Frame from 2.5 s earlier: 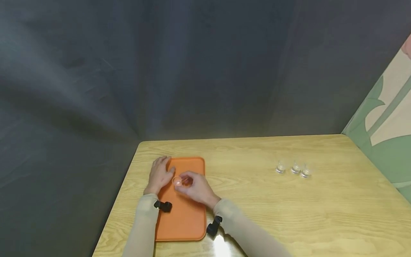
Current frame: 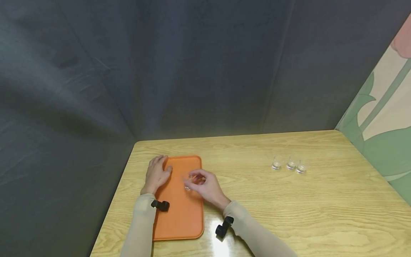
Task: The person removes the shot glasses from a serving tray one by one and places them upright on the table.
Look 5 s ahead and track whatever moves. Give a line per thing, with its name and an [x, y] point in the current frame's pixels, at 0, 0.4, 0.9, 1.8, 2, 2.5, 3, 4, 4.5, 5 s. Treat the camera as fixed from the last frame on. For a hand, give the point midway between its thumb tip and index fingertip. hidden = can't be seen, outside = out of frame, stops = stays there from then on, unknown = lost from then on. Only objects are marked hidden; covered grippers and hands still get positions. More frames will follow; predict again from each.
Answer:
clear shot glass: [187, 183] [198, 179] [209, 179] [226, 176] [231, 175] [247, 175] [263, 172] [284, 171] stops
right hand: [191, 179] [201, 175] [211, 173] [230, 170] [235, 170] [251, 170] [269, 168] [291, 167] stops

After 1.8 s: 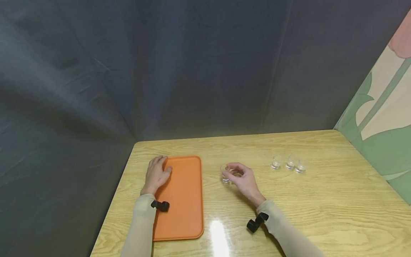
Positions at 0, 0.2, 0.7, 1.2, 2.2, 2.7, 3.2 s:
clear shot glass: [225, 176] [231, 175] [246, 175] [263, 171] [283, 170] stops
right hand: [229, 170] [235, 169] [251, 170] [268, 168] [291, 167] stops

